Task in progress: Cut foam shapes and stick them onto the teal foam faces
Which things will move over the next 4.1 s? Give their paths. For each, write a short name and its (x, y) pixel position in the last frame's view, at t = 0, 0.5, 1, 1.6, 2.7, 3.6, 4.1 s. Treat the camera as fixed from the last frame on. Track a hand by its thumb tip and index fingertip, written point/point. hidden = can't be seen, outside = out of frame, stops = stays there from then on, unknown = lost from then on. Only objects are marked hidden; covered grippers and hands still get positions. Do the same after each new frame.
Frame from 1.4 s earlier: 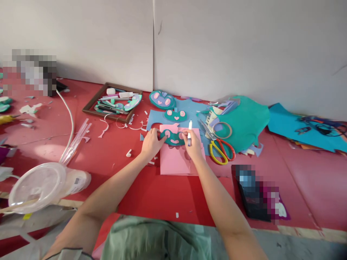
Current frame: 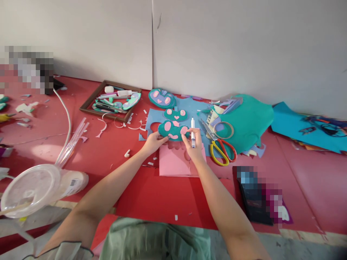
teal foam face with pink smile: (174, 130) (173, 131) (172, 129) (171, 130) (148, 114) stops
white marker pen: (193, 133) (191, 133) (190, 133) (189, 134) (188, 133) (187, 134) (205, 131)
pink foam sheet with cutouts: (177, 157) (177, 157) (177, 157) (177, 157) (177, 157) (181, 153) (184, 154)
left hand: (172, 138)/(168, 138) (170, 136)/(166, 135) (168, 135)/(166, 134) (168, 136)/(166, 137) (145, 120)/(140, 116) (164, 138)/(161, 133) (162, 141)/(161, 137)
right hand: (183, 136)/(187, 134) (183, 136)/(185, 135) (181, 136)/(184, 135) (178, 139)/(182, 135) (179, 138)/(181, 134) (179, 138)/(179, 134) (195, 135)/(195, 129)

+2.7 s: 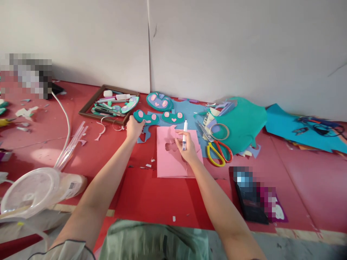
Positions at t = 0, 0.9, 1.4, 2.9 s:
white marker pen: (185, 135) (184, 136) (201, 133) (217, 142)
pink foam sheet with cutouts: (176, 154) (178, 155) (180, 157) (180, 148)
left hand: (143, 123)/(139, 119) (162, 140)/(159, 135) (160, 143)/(159, 140) (160, 138)/(158, 133)
right hand: (176, 140)/(178, 136) (177, 140)/(177, 136) (191, 137)/(192, 131) (207, 143)/(210, 140)

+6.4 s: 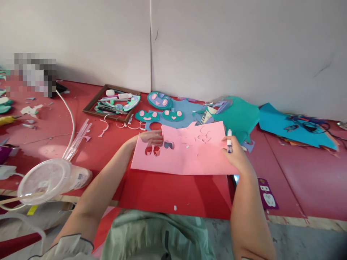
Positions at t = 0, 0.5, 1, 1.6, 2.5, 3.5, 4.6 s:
white marker pen: (229, 141) (226, 141) (193, 126) (181, 128) stops
left hand: (162, 135)/(163, 135) (161, 136)/(160, 127) (167, 140)/(165, 130) (162, 140)/(159, 132) (170, 150)/(173, 143) (173, 151)/(172, 142) (173, 151)/(170, 140)
right hand: (224, 152)/(222, 143) (221, 150)/(220, 143) (188, 120)/(187, 123) (172, 123)/(174, 128) stops

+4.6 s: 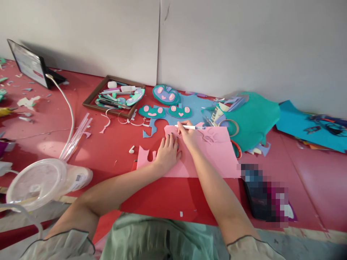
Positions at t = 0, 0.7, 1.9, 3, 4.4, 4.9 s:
left hand: (180, 150)/(176, 138) (179, 150)/(177, 139) (179, 150)/(177, 140) (137, 118)/(140, 117) (171, 146)/(174, 138) (170, 144)/(174, 137)
right hand: (178, 123)/(180, 127) (177, 115)/(179, 124) (177, 116)/(178, 124) unknown

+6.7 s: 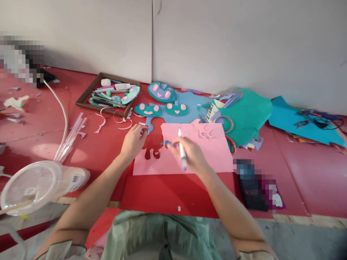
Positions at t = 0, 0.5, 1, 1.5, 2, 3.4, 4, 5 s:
white marker pen: (182, 149) (189, 156) (215, 163) (218, 151) (220, 142) (153, 128) (150, 132) (150, 132)
pink foam sheet with cutouts: (182, 150) (194, 145) (215, 132) (192, 133) (190, 146) (184, 150) (183, 153) (182, 154)
yellow-handled scissors: hidden hidden hidden hidden hidden (216, 141) (216, 141) (215, 131)
left hand: (145, 133)/(149, 131) (140, 125)/(143, 121) (187, 142)/(195, 151) (177, 145)/(175, 137) (171, 156)/(171, 146) (178, 156)/(176, 144) (180, 153)/(180, 141) (201, 122)/(203, 123)
right hand: (169, 147)/(170, 145) (183, 150)/(181, 145) (212, 144)/(216, 135) unknown

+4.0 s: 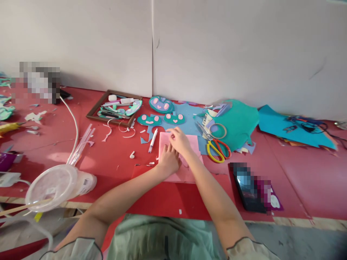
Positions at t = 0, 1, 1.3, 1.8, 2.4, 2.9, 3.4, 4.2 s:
large teal foam sheet: (238, 123) (238, 123) (238, 123) (238, 123) (243, 116) (242, 118) (248, 122) (247, 123)
yellow-handled scissors: (212, 147) (211, 137) (216, 136) (219, 136) (214, 151) hidden hidden hidden
red-handled scissors: (220, 145) (228, 147) (231, 147) (233, 148) (236, 146) stops
left hand: (180, 158)/(180, 147) (198, 130)/(200, 130) (203, 131)/(203, 130) (210, 129)/(210, 128) (206, 131)/(209, 130) (207, 131)/(214, 127) (200, 118)/(200, 117) (203, 124)/(201, 124)
right hand: (173, 136)/(165, 132) (208, 134)/(208, 132) (214, 133)/(215, 130) (219, 133)/(219, 130) (214, 129)/(214, 121) (219, 127)/(221, 118) (227, 127)/(231, 116) (224, 128)/(229, 117)

